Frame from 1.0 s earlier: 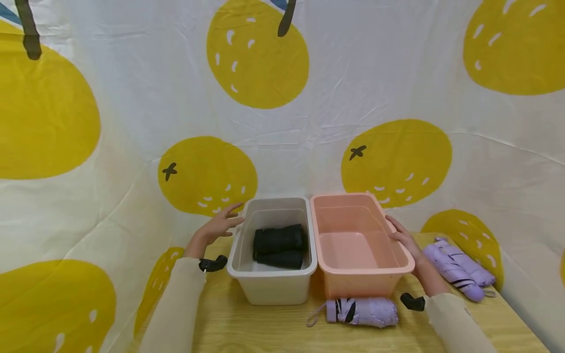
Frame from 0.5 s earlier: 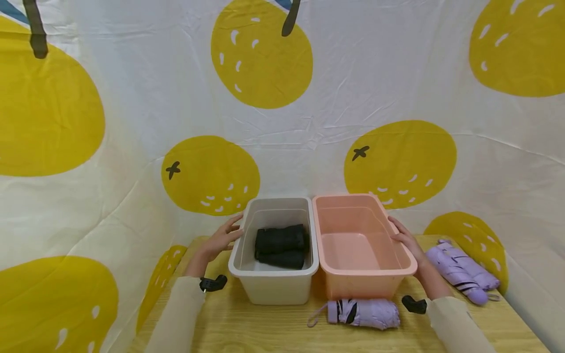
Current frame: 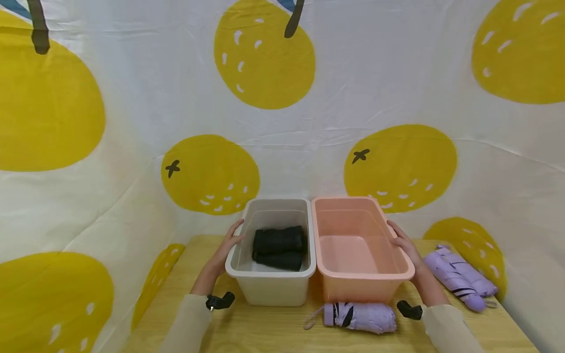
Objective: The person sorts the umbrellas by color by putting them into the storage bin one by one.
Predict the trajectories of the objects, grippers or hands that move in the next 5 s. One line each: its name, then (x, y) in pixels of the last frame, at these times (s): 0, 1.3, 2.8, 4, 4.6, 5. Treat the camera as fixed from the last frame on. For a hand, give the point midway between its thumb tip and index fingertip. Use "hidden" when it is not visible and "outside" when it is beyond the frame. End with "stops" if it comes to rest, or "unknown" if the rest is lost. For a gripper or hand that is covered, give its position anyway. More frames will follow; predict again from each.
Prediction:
purple folded umbrella: (454, 278) (454, 278) (437, 272) (425, 230) (373, 201) (356, 203)
right hand: (392, 231) (402, 225) (428, 270) (416, 230) (365, 204) (348, 207)

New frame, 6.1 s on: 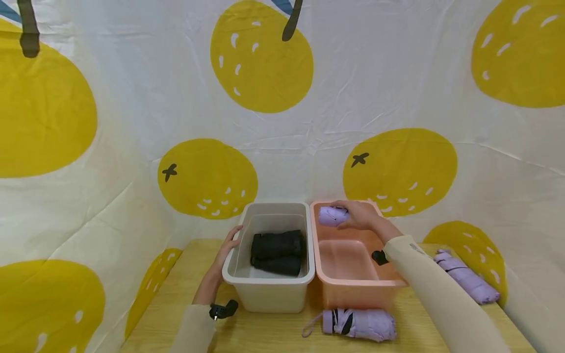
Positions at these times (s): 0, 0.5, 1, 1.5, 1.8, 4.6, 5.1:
purple folded umbrella: (341, 217) (338, 225) (339, 232) (339, 233) (338, 235) (345, 239) (345, 239)
right hand: (334, 218) (326, 222) (339, 229) (335, 236) (336, 238) (459, 267) (455, 270)

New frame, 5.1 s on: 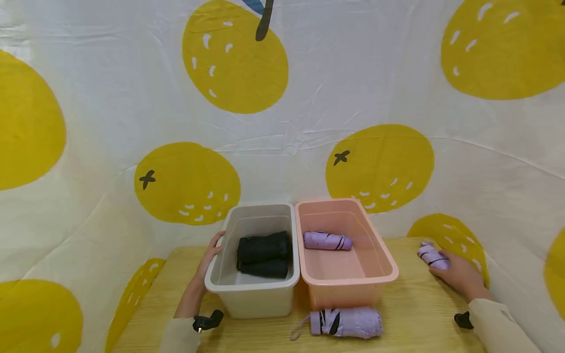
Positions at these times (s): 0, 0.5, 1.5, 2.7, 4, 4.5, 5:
purple folded umbrella: (442, 265) (435, 267) (410, 223) (333, 224) (326, 245) (326, 249) (329, 252)
right hand: (437, 262) (432, 262) (400, 222) (326, 227) (323, 244) (319, 252) (320, 241)

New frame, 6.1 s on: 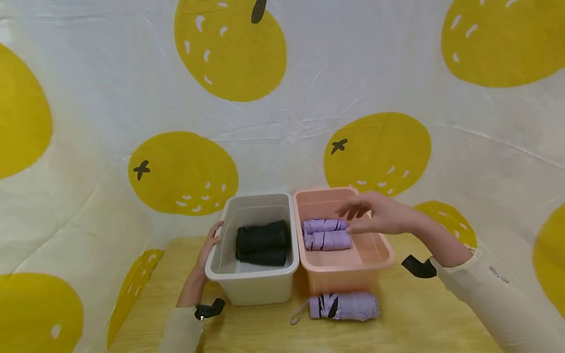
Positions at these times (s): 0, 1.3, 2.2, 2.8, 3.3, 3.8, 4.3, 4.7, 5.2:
purple folded umbrella with wrist strap: (344, 306) (342, 309) (383, 319) (429, 301) (424, 276) (429, 266) (421, 212) (370, 194) (338, 201)
right hand: (341, 226) (338, 316) (381, 323) (430, 305) (423, 279) (425, 261) (416, 212) (364, 197) (334, 204)

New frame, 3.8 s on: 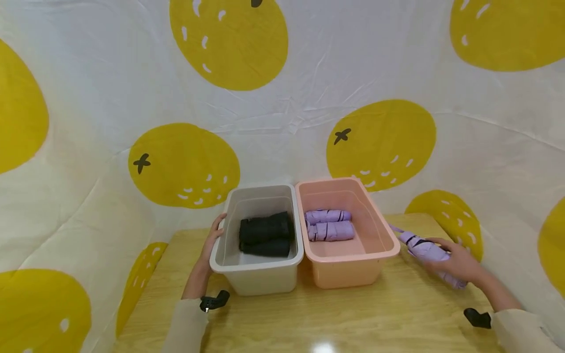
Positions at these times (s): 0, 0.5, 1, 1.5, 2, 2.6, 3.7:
purple folded umbrella with wrist strap: (432, 256) (424, 203) (373, 186) (341, 193) (334, 206) (330, 214) hidden
right hand: (427, 251) (420, 203) (368, 188) (337, 196) (329, 209) (325, 217) unknown

